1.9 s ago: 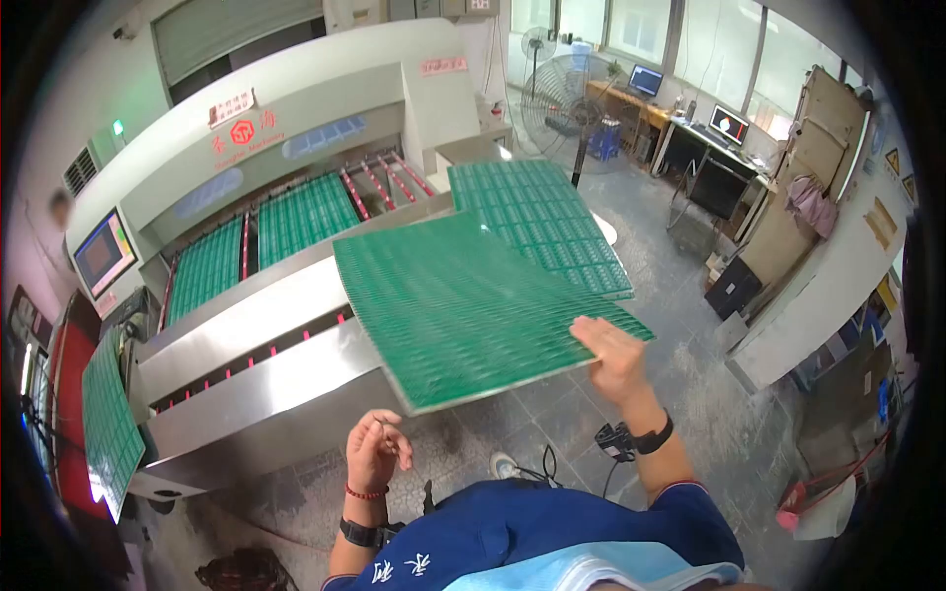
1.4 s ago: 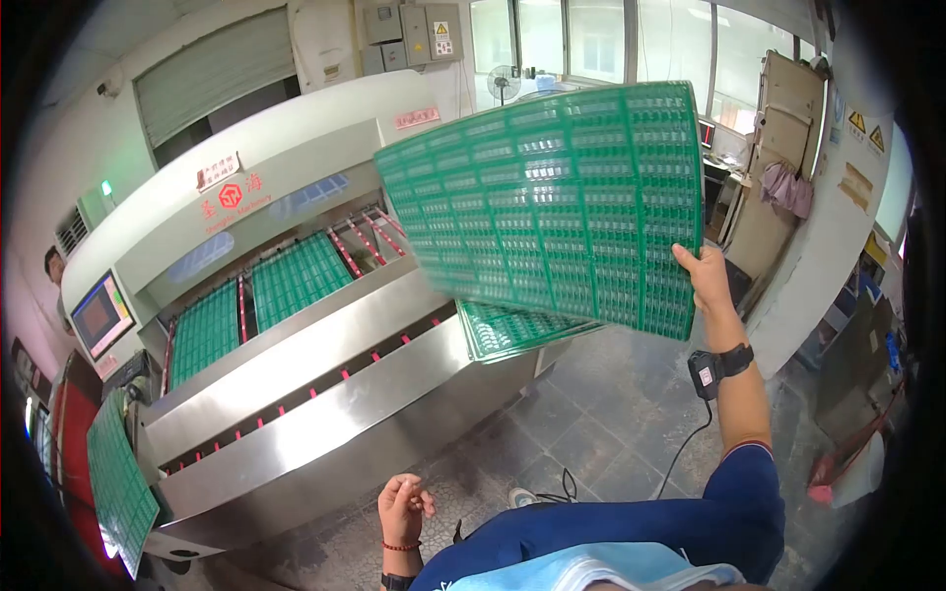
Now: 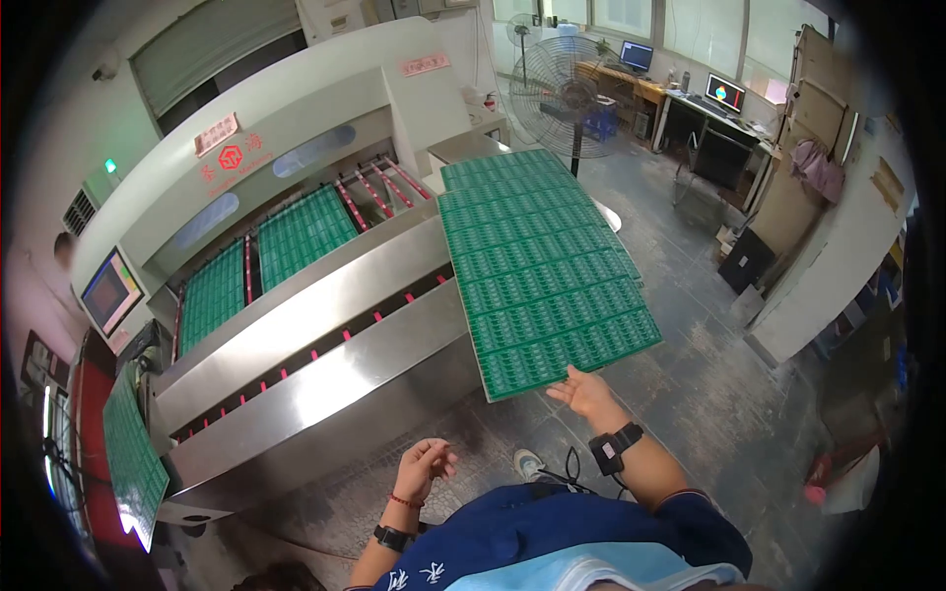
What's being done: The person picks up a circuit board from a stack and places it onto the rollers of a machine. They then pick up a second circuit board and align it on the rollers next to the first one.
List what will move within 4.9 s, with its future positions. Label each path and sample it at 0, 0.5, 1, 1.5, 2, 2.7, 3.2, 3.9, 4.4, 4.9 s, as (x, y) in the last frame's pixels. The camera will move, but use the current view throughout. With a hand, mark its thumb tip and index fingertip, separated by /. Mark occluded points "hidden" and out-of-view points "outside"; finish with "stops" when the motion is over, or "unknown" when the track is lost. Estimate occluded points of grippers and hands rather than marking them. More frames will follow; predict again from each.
green circuit board panel: (553, 281) (538, 243) (540, 243) (554, 239) (549, 240) (552, 234) (555, 238) (552, 237) (552, 233) (548, 229)
left hand: (437, 444)/(447, 445) (401, 453)/(409, 453) (454, 383)/(442, 375) (482, 346)/(475, 346) (484, 344)/(469, 346) (491, 343)/(467, 345) (488, 342)/(461, 329) (489, 345)/(463, 328) (486, 340)/(463, 329) (490, 333)/(459, 320)
right hand: (567, 365)/(558, 367) (553, 316)/(544, 326) (628, 311)/(630, 318) (640, 309)/(644, 299) (640, 303)/(649, 296) (637, 304)/(641, 292) (633, 308)/(640, 294) (631, 310)/(637, 296) (634, 309)/(641, 297) (623, 313)/(632, 300)

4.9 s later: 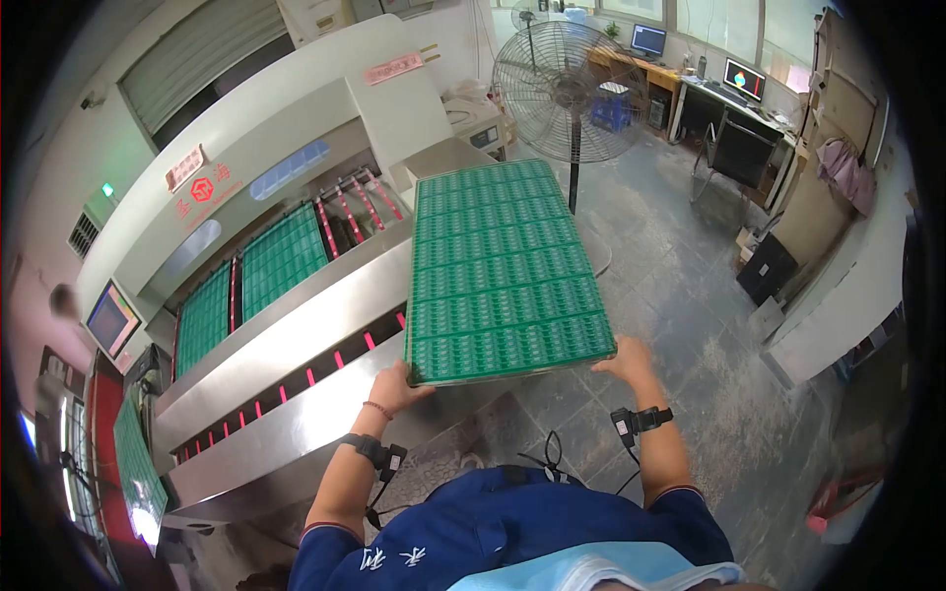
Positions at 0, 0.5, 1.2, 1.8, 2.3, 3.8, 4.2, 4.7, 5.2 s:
green circuit board panel: (504, 270) (485, 271) (482, 267) (483, 269) (476, 274) (470, 278) (471, 277) (464, 270) (441, 259)
right hand: (595, 369)/(610, 351) (595, 369)/(609, 349) (598, 366)/(616, 348) (594, 366)/(604, 349) (601, 360)/(616, 329) (489, 379)/(491, 334) unknown

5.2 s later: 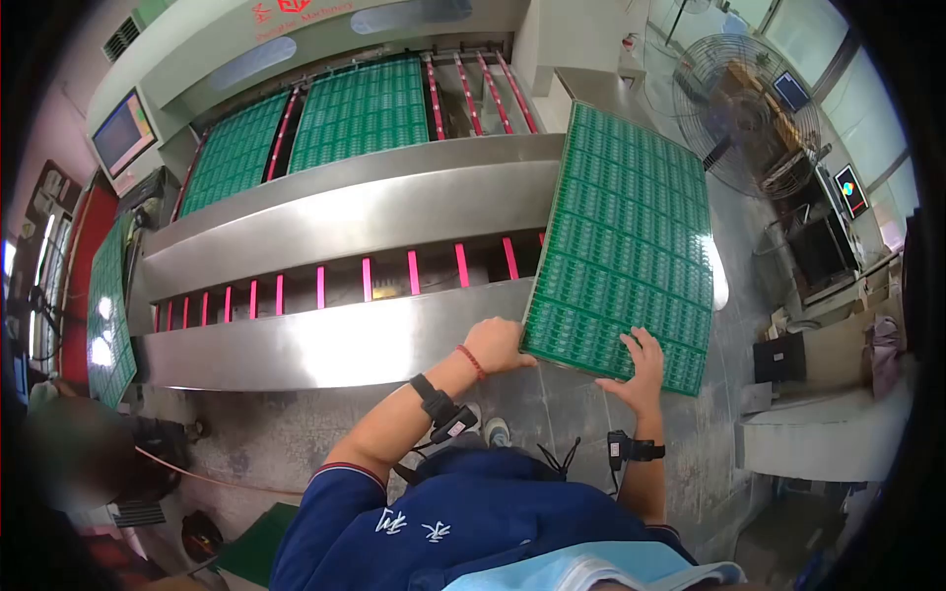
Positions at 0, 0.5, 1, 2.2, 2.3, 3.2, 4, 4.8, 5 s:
green circuit board panel: (628, 242) (634, 241) (642, 242) (653, 235) (653, 236) (647, 242) stops
left hand: (536, 365)/(511, 345) (534, 363)/(509, 346) (534, 363)/(505, 346) (538, 358)/(509, 347) (538, 357)/(510, 348) (534, 360)/(509, 348) (541, 367)/(514, 348) (564, 344)/(544, 292) (576, 345)/(557, 295)
right hand: (599, 381)/(625, 337) (600, 381)/(627, 337) (632, 398)/(641, 350) (643, 382)/(636, 340) (643, 381)/(636, 340) (630, 378)/(628, 338) (660, 374)/(650, 342) (712, 354)/(726, 353) (716, 349)/(719, 355)

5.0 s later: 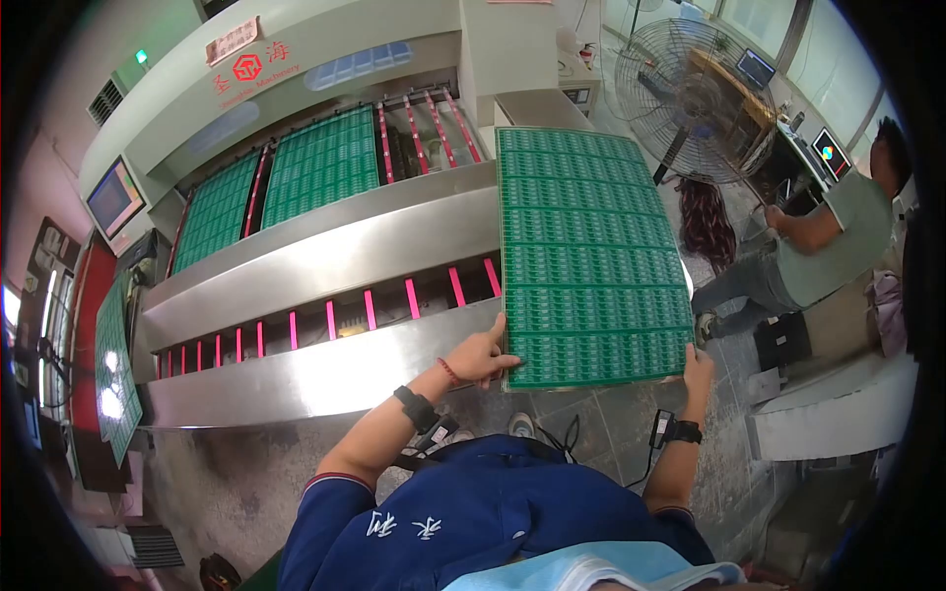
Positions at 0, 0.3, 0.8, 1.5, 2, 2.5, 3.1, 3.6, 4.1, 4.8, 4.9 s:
left hand: (516, 360)/(497, 315) (515, 360)/(505, 317) (518, 362)/(505, 314) (473, 362)/(469, 332) (442, 356)/(439, 341) (443, 354)/(441, 343) stops
right hand: (689, 345)/(695, 350) (699, 342)/(691, 351) (696, 341)/(692, 344) (560, 381)/(577, 348) (556, 398)/(558, 350) (567, 390)/(558, 349) stops

